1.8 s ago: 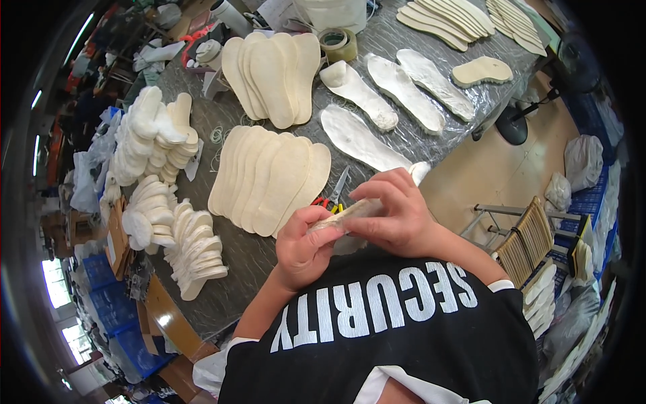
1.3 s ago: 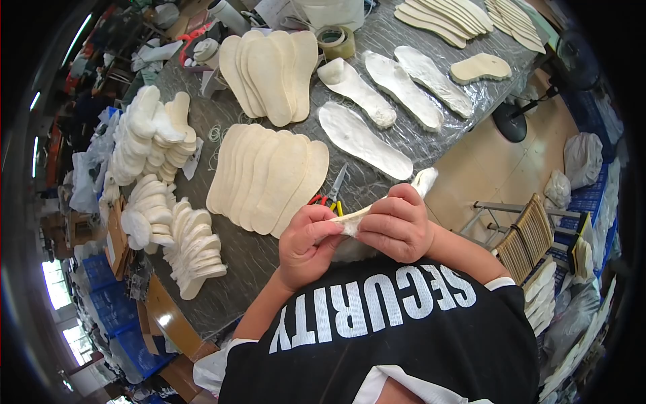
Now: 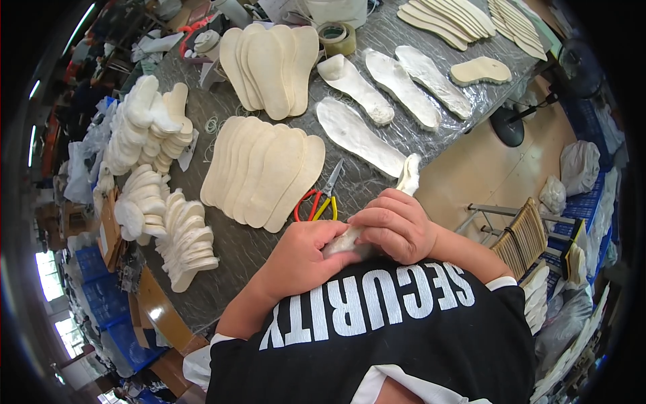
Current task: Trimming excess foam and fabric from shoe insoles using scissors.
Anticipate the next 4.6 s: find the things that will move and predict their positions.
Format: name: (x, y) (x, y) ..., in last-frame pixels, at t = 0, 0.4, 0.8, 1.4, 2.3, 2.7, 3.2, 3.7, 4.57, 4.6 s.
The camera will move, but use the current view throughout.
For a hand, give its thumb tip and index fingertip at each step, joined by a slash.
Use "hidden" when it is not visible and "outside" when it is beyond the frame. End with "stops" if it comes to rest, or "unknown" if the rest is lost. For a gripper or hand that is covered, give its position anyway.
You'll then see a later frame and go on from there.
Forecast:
cream insole with white fur lining: (355, 236) (361, 233) (357, 240) (375, 220) (399, 196) (383, 198) (385, 198) (380, 196) (385, 190) (386, 189)
left hand: (346, 252)/(350, 236) (337, 243)/(343, 232) (343, 247)/(344, 235) (331, 239)/(336, 227) (340, 238)/(351, 221) (326, 244)/(345, 227) (335, 241)/(347, 228) (330, 240)/(343, 225) stops
right hand: (365, 246)/(364, 231) (359, 243)/(358, 224) (364, 241)/(362, 233) (369, 236)/(372, 211) (377, 241)/(383, 238) (375, 234)/(381, 220) (379, 224)/(388, 222) (384, 222)/(384, 212) (375, 227)/(373, 220) (375, 225)/(375, 217)

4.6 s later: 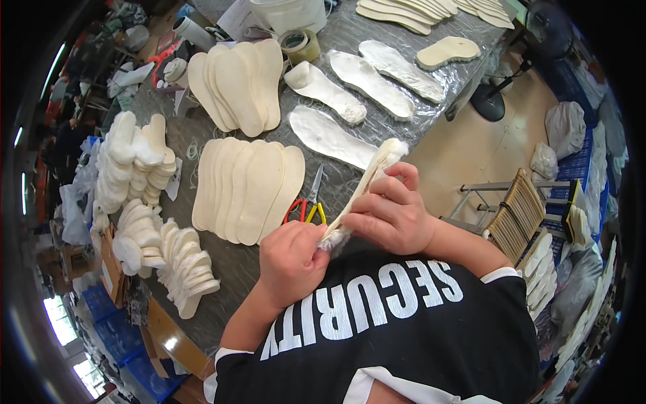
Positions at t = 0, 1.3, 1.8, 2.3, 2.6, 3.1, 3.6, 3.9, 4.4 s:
cream insole with white fur lining: (362, 189) (366, 230) (365, 207) (387, 239) (360, 211) (360, 212) (359, 219) (344, 209) (346, 216)
left hand: (315, 248)/(322, 230) (349, 226)/(357, 219) (358, 256)/(369, 247) (371, 254)/(378, 247) (371, 263)/(376, 256) (335, 227)/(333, 187) (315, 238)/(324, 222) (324, 238)/(327, 220) (324, 240)/(327, 225)
right hand: (358, 227)/(355, 219) (353, 205)/(357, 218) (361, 172)/(359, 185) (365, 226)/(353, 214) (366, 194)/(366, 187) (365, 202)/(355, 198) (375, 209)/(369, 204) (357, 237)/(354, 207) (351, 235)/(349, 225)

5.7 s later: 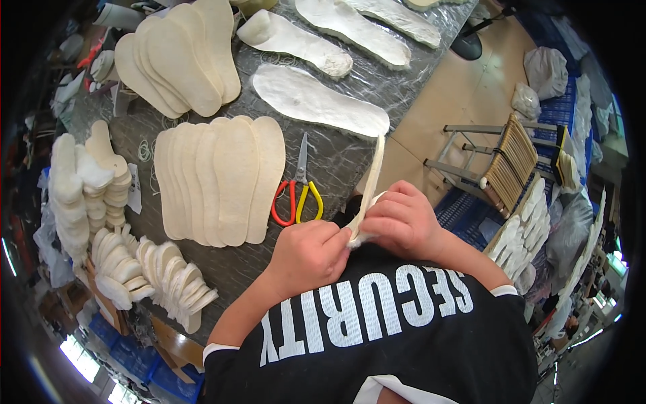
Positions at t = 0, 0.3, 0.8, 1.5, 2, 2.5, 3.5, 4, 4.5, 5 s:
cream insole with white fur lining: (362, 212) (363, 224) (366, 235) (368, 230) (370, 236) (377, 220) (383, 231) (386, 226) (396, 233) (395, 231)
left hand: (343, 249)/(347, 235) (340, 252)/(345, 239) (348, 257)/(346, 249) (337, 249)/(347, 236) (343, 252)/(351, 241) (352, 239)/(359, 225) (371, 241)/(364, 235) (364, 238)/(362, 233) (380, 239)/(372, 233) (370, 245)/(367, 240)
right hand: (370, 236)/(368, 229) (380, 238)/(377, 228) (387, 240)/(382, 231) (391, 236)/(388, 224) (393, 227)/(384, 217) (390, 230)/(393, 212) (393, 229)/(398, 219) (403, 224)/(418, 209) (406, 219)/(422, 214) (410, 230)/(421, 213)

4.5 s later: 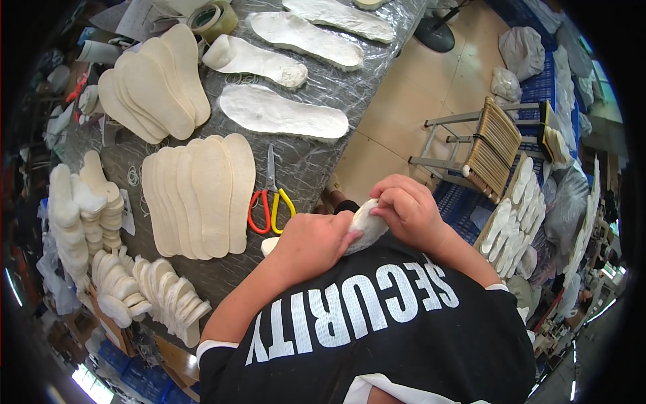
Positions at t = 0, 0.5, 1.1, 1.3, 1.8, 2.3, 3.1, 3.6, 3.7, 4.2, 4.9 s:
cream insole with white fur lining: (363, 227) (361, 225) (356, 230) (359, 222) (356, 224) (362, 230) (344, 206) (332, 204) (332, 192) (362, 187) (401, 178)
left hand: (350, 236)/(341, 230) (339, 242)/(334, 238) (334, 251)/(344, 228) (335, 244)/(348, 215) (331, 244)/(341, 218) (336, 248)/(350, 226) (317, 237)/(335, 232) (307, 206)/(312, 200) (299, 193)/(304, 183) (286, 187)/(277, 184) (286, 206)/(282, 200)
right hand: (372, 213)/(386, 205) (376, 223)/(384, 204) (377, 222)/(381, 213) (376, 220)/(380, 215) (378, 215)/(385, 216) (379, 215)/(389, 212) (348, 230)/(347, 216) (332, 213)/(319, 172) (331, 206)/(329, 177) (360, 187)/(353, 164) (429, 153)/(418, 136)

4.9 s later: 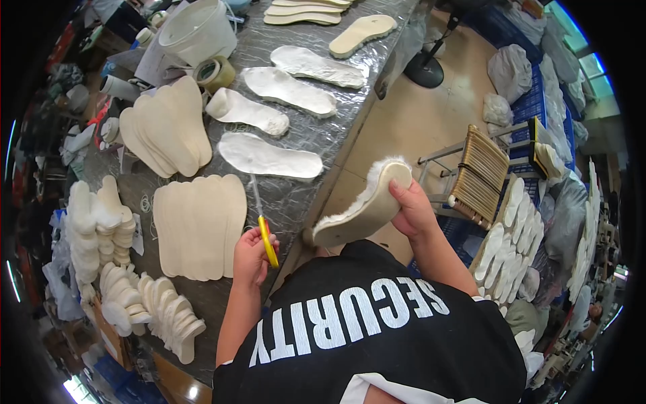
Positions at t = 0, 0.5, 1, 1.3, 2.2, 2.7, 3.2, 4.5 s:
cream insole with white fur lining: (367, 209) (386, 197) (383, 210) (382, 207) (376, 206) (376, 200) (370, 203) (367, 201)
scissors with red and yellow handles: (262, 220) (356, 183) (323, 194) (356, 200) (324, 221) (335, 207) (338, 203) (330, 233)
left hand: (272, 238)/(269, 233) (377, 210)/(362, 188) (351, 204)/(338, 197) (368, 231)/(345, 207) (344, 232)/(324, 221) (353, 222)/(331, 212) (359, 214)/(340, 204) (338, 249)/(321, 239)
right hand: (391, 184)/(381, 170) (397, 180)/(392, 158) (402, 189)/(394, 164) (395, 188)/(389, 162) (401, 171)/(386, 148) (391, 177)/(384, 154) (373, 199)/(368, 172) (379, 184)/(378, 157)

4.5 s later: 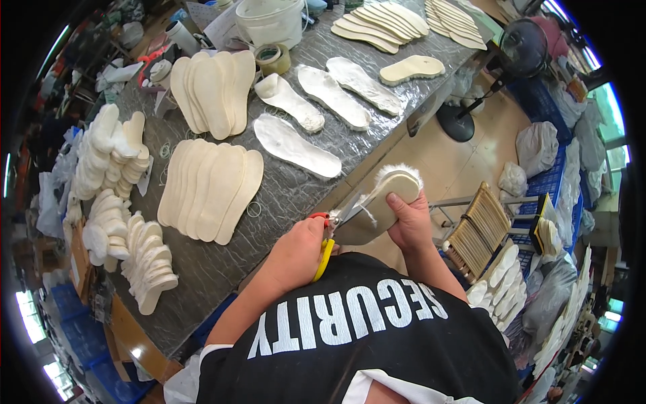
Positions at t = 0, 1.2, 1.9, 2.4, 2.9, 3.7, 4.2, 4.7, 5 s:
scissors with red and yellow handles: (333, 224) (341, 238) (341, 234) (342, 235) (342, 235) (334, 229) (332, 227) (328, 227) (320, 221)
left hand: (334, 246)/(321, 232) (340, 261)/(327, 251) (339, 258)/(330, 242) (335, 256)/(329, 243) (335, 254)/(330, 242) (335, 253)/(326, 241) (327, 251)/(317, 239) (331, 242)/(324, 231) (320, 243)/(311, 231)
right hand: (389, 199)/(395, 175) (393, 202)/(399, 177) (377, 213)/(383, 187) (377, 213)/(385, 188) (374, 216)/(385, 190) (371, 207)/(378, 181) (373, 203)/(374, 183) (368, 200)/(368, 181) (377, 194)/(378, 174)

